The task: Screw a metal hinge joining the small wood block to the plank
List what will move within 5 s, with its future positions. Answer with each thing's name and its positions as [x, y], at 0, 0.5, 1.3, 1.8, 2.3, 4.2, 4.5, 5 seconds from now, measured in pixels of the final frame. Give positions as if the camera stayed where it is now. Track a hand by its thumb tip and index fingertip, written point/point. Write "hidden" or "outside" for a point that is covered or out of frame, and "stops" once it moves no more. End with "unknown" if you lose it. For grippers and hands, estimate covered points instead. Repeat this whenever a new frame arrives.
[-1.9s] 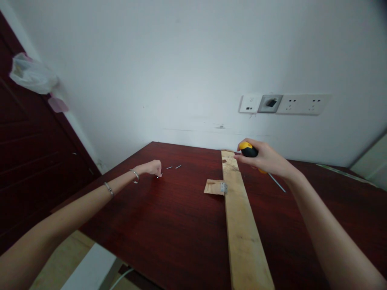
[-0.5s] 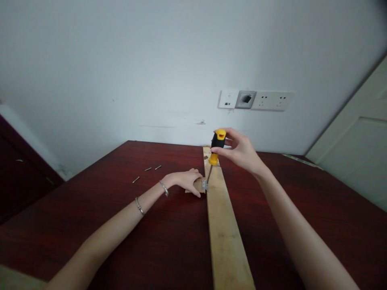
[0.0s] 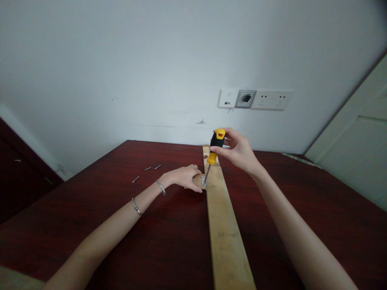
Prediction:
right hand: [210, 149]/[214, 136] [209, 149]/[214, 136] [208, 150]/[213, 137] [208, 150]/[213, 137] [207, 152]/[211, 137] [210, 152]/[208, 134] [213, 150]/[212, 129] [220, 145]/[220, 122]

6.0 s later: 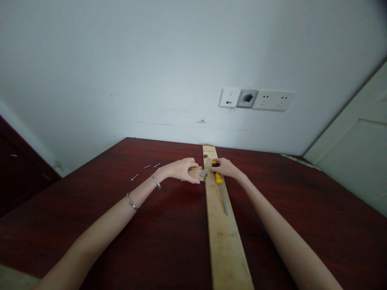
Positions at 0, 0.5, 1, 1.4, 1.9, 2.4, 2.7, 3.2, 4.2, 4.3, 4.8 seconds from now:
right hand: [212, 169]/[211, 163] [209, 171]/[212, 161] [210, 164]/[211, 157] [203, 173]/[202, 172] [203, 175]/[200, 175] [202, 175]/[200, 176] [202, 176]/[201, 176] [203, 177]/[201, 177] [204, 178]/[202, 177] stops

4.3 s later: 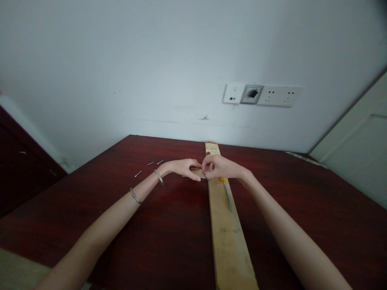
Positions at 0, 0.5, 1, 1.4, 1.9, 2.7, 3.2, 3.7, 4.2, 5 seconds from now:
small wood block: [198, 172] [198, 170] [199, 165] [198, 166] [199, 171] [160, 158] [149, 159] [139, 160] [128, 161] [128, 161]
metal hinge: [204, 175] [206, 170] [207, 165] [207, 169] [210, 170] [211, 160] [210, 162] [210, 161] [207, 160] [206, 159]
silver screw: hidden hidden hidden hidden [205, 176] [205, 170] [205, 166] [204, 166] [200, 164] [201, 160]
left hand: [200, 182]/[202, 174] [200, 182]/[202, 170] [201, 178]/[204, 161] [200, 179]/[203, 162] [200, 182]/[204, 166] [163, 161]/[162, 155] unknown
right hand: [207, 176]/[205, 175] [209, 176]/[208, 174] [209, 156]/[209, 155] [206, 166]/[209, 166] [208, 166]/[209, 167] [211, 155]/[211, 156] [210, 157]/[211, 158] [209, 156]/[209, 158] [206, 155]/[205, 156] [208, 154]/[206, 156]

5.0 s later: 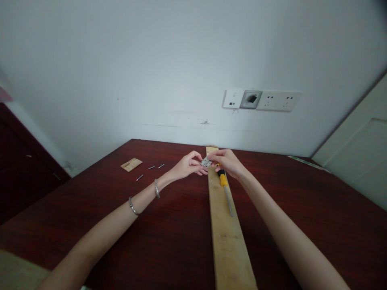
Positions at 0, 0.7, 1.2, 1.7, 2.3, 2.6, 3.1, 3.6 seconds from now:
metal hinge: [206, 163] [204, 163] [182, 176] [153, 183] stops
silver screw: [201, 164] [200, 162] [171, 149] [123, 180] [125, 186] [125, 187] hidden hidden
left hand: [205, 167]/[201, 161] [204, 165]/[200, 164] [171, 152]/[170, 153] [121, 181]/[121, 184] [125, 187]/[125, 187] [124, 187]/[126, 185] [154, 166]/[157, 164] [193, 172]/[198, 162]
right hand: [208, 158]/[206, 160] [205, 160]/[205, 162] [183, 172]/[182, 173] [150, 176]/[152, 175] unknown

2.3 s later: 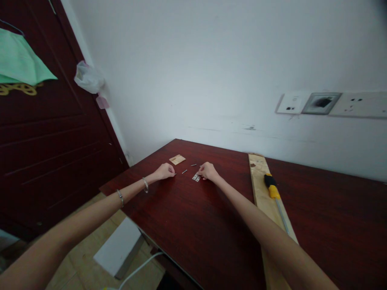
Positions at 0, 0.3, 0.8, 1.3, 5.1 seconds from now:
yellow and black screwdriver: [274, 193] [274, 193] [273, 193] [273, 190] [212, 166]
left hand: [174, 176]/[174, 176] [174, 175]/[175, 174] [199, 162]/[201, 162] [236, 175]/[242, 166] unknown

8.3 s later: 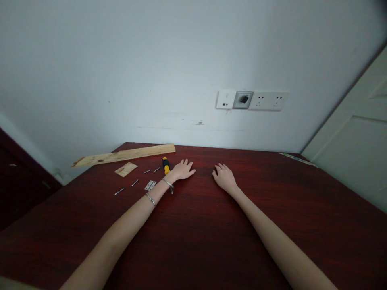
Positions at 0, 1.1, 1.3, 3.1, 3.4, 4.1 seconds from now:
long wooden plank: [126, 155] [126, 155] [126, 155] [135, 154] [135, 153] [136, 147]
left hand: [195, 170]/[192, 162] [195, 171]/[191, 162] [195, 171]/[191, 162] [99, 168]/[98, 161] unknown

